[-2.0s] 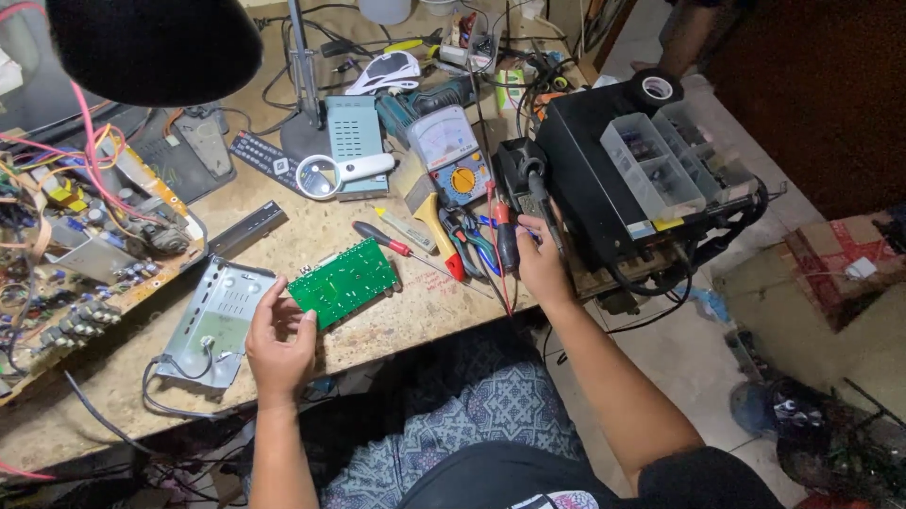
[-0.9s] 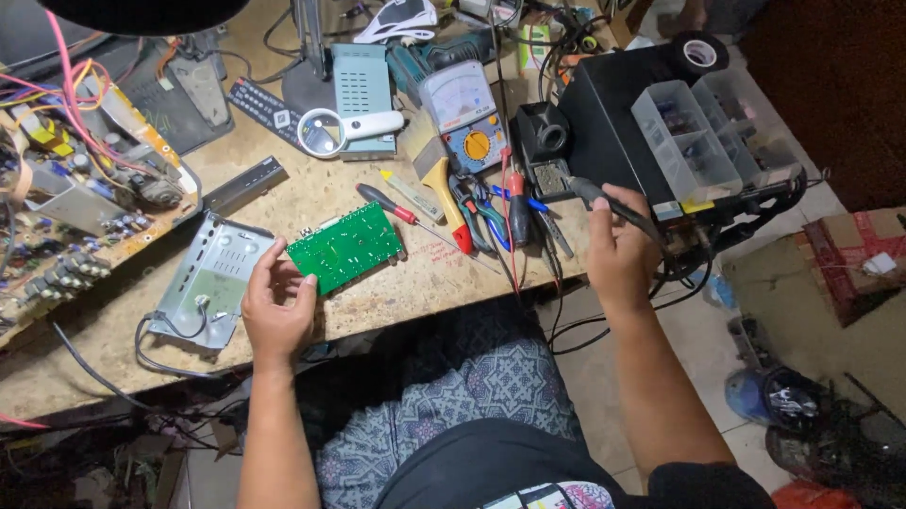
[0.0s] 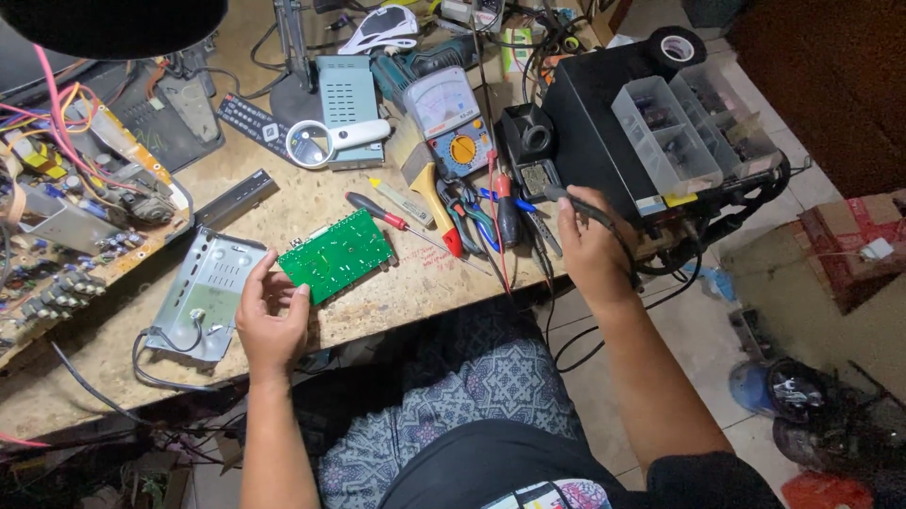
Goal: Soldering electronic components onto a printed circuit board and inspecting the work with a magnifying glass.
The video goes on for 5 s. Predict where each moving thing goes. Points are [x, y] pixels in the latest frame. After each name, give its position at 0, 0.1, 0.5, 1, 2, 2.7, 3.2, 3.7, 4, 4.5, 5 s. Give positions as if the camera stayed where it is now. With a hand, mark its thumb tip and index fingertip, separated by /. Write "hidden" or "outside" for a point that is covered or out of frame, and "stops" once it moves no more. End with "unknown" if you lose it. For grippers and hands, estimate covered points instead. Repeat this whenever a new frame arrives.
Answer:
black soldering iron: [569, 201] [569, 206] [568, 210] [537, 220] [404, 227] [414, 238] stops
right hand: [564, 200]/[569, 191] [559, 205]/[563, 193] [565, 211]/[561, 200] [578, 219]/[560, 212] [407, 237]/[409, 224] [422, 230]/[414, 232] stops

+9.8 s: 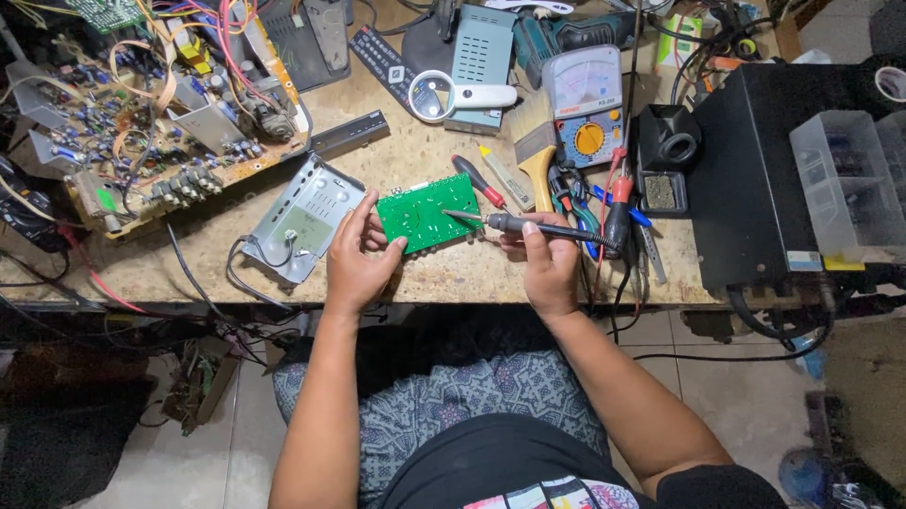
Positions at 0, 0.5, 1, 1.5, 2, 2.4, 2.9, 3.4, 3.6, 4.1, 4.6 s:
black soldering iron: [518, 225] [517, 223] [517, 225] [517, 226] [540, 226] [581, 223] [533, 235] [527, 241] stops
left hand: [401, 241]/[373, 194] [402, 242]/[373, 194] [402, 241]/[373, 195] [402, 241]/[373, 194] [402, 241]/[373, 194] [401, 236]/[368, 190] [401, 239]/[382, 201] stops
right hand: [530, 223]/[521, 219] [530, 221]/[520, 218] [530, 223]/[520, 218] [530, 222]/[521, 219] [554, 226]/[544, 219] [601, 229]/[596, 218] [538, 229]/[530, 234] [530, 236]/[526, 244] stops

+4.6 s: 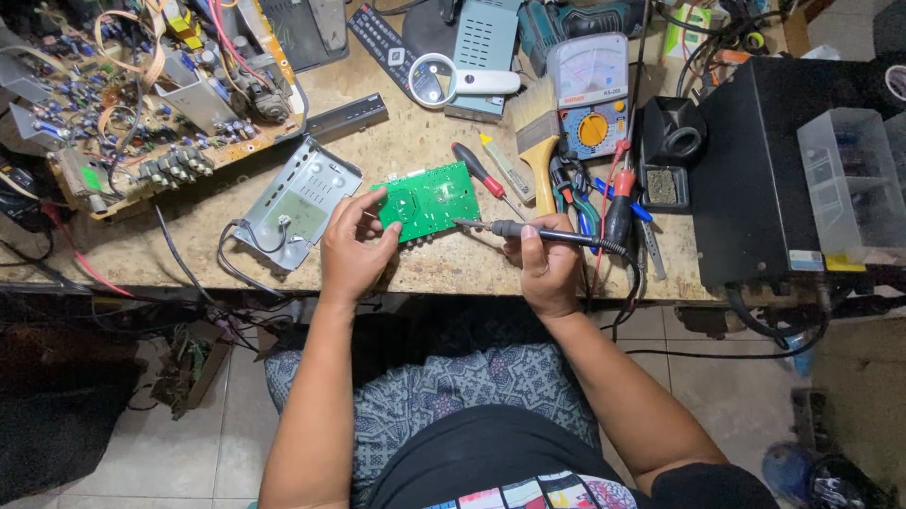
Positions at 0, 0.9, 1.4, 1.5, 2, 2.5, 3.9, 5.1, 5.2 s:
black soldering iron: [524, 230] [529, 231] [529, 233] [528, 233] [527, 233] [529, 233] [476, 229] stops
left hand: [395, 227]/[381, 190] [394, 226]/[379, 190] [393, 227]/[379, 189] [394, 226]/[378, 189] [395, 227]/[362, 181] stops
right hand: [528, 225]/[523, 232] [534, 226]/[529, 231] [534, 226]/[527, 234] [533, 227]/[526, 233] [534, 227]/[527, 233] [534, 227]/[528, 233] [475, 235]/[476, 221] [477, 228]/[479, 218] [477, 227]/[479, 217]

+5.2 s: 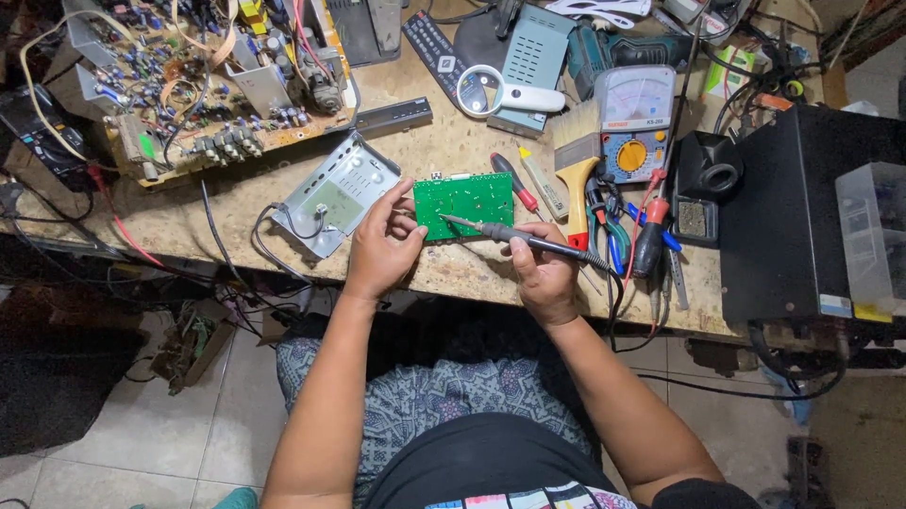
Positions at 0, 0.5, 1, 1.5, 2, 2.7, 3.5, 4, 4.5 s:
green printed circuit board: [463, 206] [462, 206] [462, 206] [461, 205] [462, 205] [471, 225] [467, 217] stops
black soldering iron: [511, 235] [512, 235] [512, 232] [528, 230] [563, 193] [548, 220] [534, 231] stops
left hand: [421, 232]/[407, 182] [421, 232]/[408, 182] [421, 232]/[408, 181] [420, 231]/[405, 178] [420, 227]/[408, 190] [415, 229]/[423, 229] [415, 221]/[421, 237] stops
right hand: [512, 237]/[514, 228] [511, 236]/[515, 226] [513, 234]/[514, 225] [533, 235]/[532, 226] [546, 208]/[547, 192] [517, 239]/[534, 226] [517, 247]/[517, 237] stops

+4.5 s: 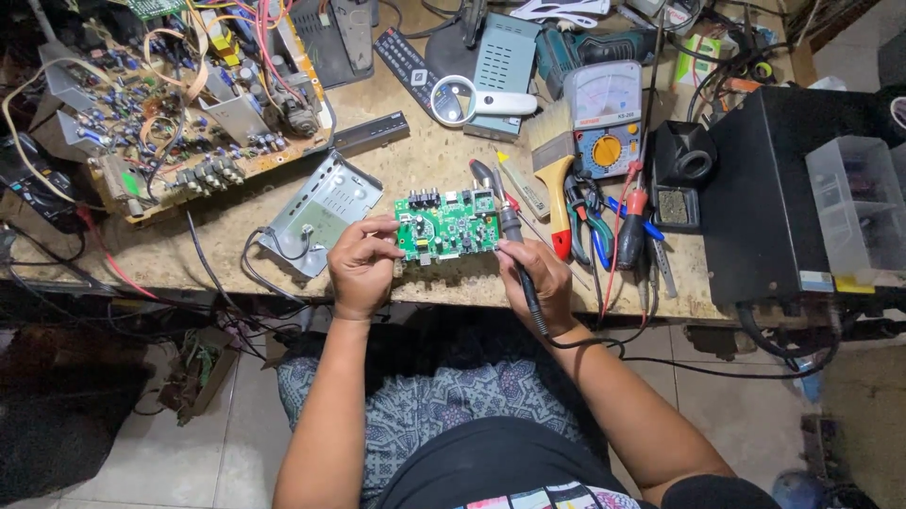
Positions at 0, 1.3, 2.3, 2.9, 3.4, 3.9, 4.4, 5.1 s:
black soldering iron: [514, 235] [517, 233] [526, 231] [518, 189] [508, 199] [528, 226] [525, 237] [523, 235]
left hand: [395, 233]/[404, 251] [396, 238]/[407, 256] [402, 250]/[411, 244] [387, 230]/[393, 228] [377, 223]/[377, 215] [389, 228]/[382, 208] stops
right hand: [499, 255]/[498, 246] [502, 253]/[502, 244] [505, 247]/[510, 237] [494, 207]/[506, 192] [492, 208]/[492, 193] [531, 234]/[530, 214] [535, 233]/[523, 228] [532, 230]/[520, 225]

